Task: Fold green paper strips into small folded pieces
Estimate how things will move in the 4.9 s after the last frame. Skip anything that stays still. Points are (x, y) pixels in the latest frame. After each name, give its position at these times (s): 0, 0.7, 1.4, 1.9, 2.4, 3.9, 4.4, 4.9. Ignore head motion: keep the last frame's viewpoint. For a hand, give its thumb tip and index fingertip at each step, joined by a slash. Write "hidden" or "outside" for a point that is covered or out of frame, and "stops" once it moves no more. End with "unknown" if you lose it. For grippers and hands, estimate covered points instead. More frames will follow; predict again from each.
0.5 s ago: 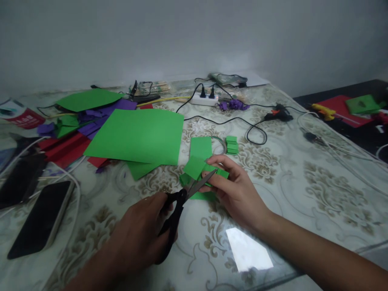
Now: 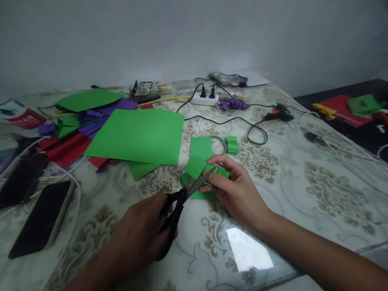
black-handled scissors: (181, 200) (180, 198) (180, 198) (179, 197) (179, 196) (158, 179) (154, 180) (154, 180)
pleated green paper strip: (209, 170) (210, 170) (211, 170) (210, 169) (210, 169) (191, 189) (181, 204) (179, 222)
left hand: (169, 220)/(169, 219) (170, 216)/(169, 219) (170, 216)/(171, 215) (168, 215)/(168, 218) (168, 215)/(168, 217) (152, 190)/(148, 190) (170, 204)/(169, 207) (174, 211)/(175, 213)
right hand: (205, 173)/(209, 164) (203, 172)/(209, 165) (204, 172)/(210, 166) (204, 171)/(210, 165) (203, 171)/(209, 165) (192, 203)/(186, 183) (188, 214)/(173, 205) (177, 221)/(183, 212)

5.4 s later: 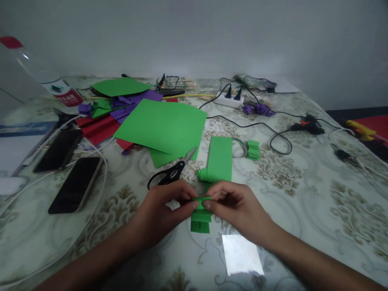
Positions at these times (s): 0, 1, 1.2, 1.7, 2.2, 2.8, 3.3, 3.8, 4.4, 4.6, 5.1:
left hand: (195, 202)/(196, 203) (194, 204)/(197, 202) (195, 206)/(198, 205) (196, 205)/(196, 207) (196, 204)/(201, 205) (193, 201)/(197, 203) (194, 205)/(193, 212) (194, 208)/(194, 214) (192, 205)/(191, 211) (194, 205)/(193, 214) (192, 205)/(188, 213)
right hand: (200, 209)/(205, 202) (203, 202)/(203, 202) (203, 203)/(203, 205) (203, 204)/(200, 205) (204, 201)/(202, 203) (202, 203)/(200, 204) (201, 203)/(199, 203) (201, 205)/(201, 211) (206, 203)/(207, 209) (204, 205)/(205, 211) (204, 207)/(206, 212)

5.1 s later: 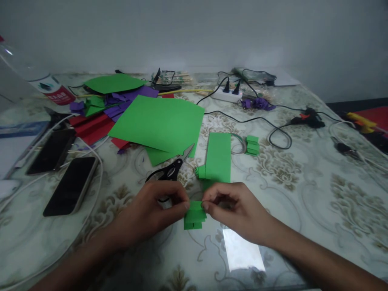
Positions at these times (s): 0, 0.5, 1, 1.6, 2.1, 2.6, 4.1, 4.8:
pleated green paper strip: (195, 214) (194, 206) (201, 205) (200, 208) (199, 211) (195, 200) (195, 200) (198, 191)
left hand: (190, 203)/(186, 212) (188, 192)/(184, 201) (191, 201)/(191, 196) (193, 199)/(196, 197) (192, 199)/(195, 207) (188, 191)/(189, 194) (202, 200)/(189, 194) (193, 191)/(192, 203)
right hand: (202, 205)/(204, 210) (200, 216)/(200, 205) (203, 198)/(201, 198) (202, 198)/(202, 195) (201, 200)/(200, 204) (199, 209)/(196, 193) (199, 210)/(196, 183) (204, 197)/(204, 181)

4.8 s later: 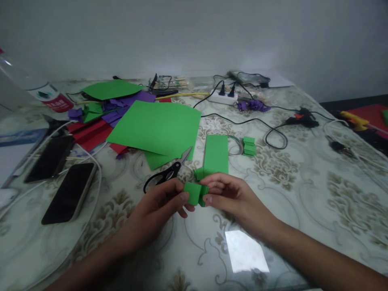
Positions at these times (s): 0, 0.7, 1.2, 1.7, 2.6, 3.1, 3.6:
black-handled scissors: (172, 170) (172, 170) (172, 171) (171, 174) (189, 190) (190, 189) (192, 188)
pleated green paper strip: (196, 194) (194, 190) (204, 171) (218, 158) (231, 148) (219, 158) (215, 164)
left hand: (191, 194)/(190, 206) (185, 185)/(184, 201) (172, 184)/(171, 179) (164, 185)/(159, 185) (179, 207)/(172, 200) (182, 204)/(173, 195) (182, 203)/(177, 195)
right hand: (202, 200)/(201, 184) (205, 194)/(201, 183) (213, 175)/(208, 165) (224, 160)/(223, 152) (236, 154)/(239, 141) (225, 165)/(226, 153) (220, 172)/(220, 158)

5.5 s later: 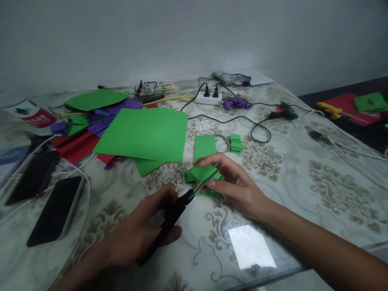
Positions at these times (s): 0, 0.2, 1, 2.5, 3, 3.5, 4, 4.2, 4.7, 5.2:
black-handled scissors: hidden (182, 204) (182, 198) (184, 194) stops
right hand: (206, 181)/(203, 167) (204, 181)/(204, 175) (203, 181)/(209, 179) (205, 174)/(208, 169) stops

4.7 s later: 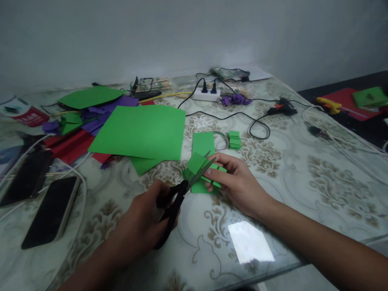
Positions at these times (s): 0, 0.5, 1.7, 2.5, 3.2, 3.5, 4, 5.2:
black-handled scissors: (182, 192) (182, 191) (181, 191) (181, 190) (181, 189) (181, 189) (159, 169) (154, 173)
pleated green paper strip: (206, 169) (205, 169) (206, 169) (206, 169) (206, 169) (206, 169) (205, 174) (193, 209)
left hand: (176, 205)/(169, 203) (175, 206)/(169, 204) (173, 205)/(167, 204) (171, 206)/(165, 205) (168, 206)/(163, 205) (169, 205)/(163, 205) (153, 184)/(149, 181) (185, 206)/(182, 211)
right hand: (201, 173)/(207, 168) (201, 174)/(207, 168) (200, 172)/(206, 169) (201, 172)/(206, 168) (201, 172)/(206, 168) (201, 172)/(206, 168) (200, 168)/(198, 169) (184, 203)/(177, 206)

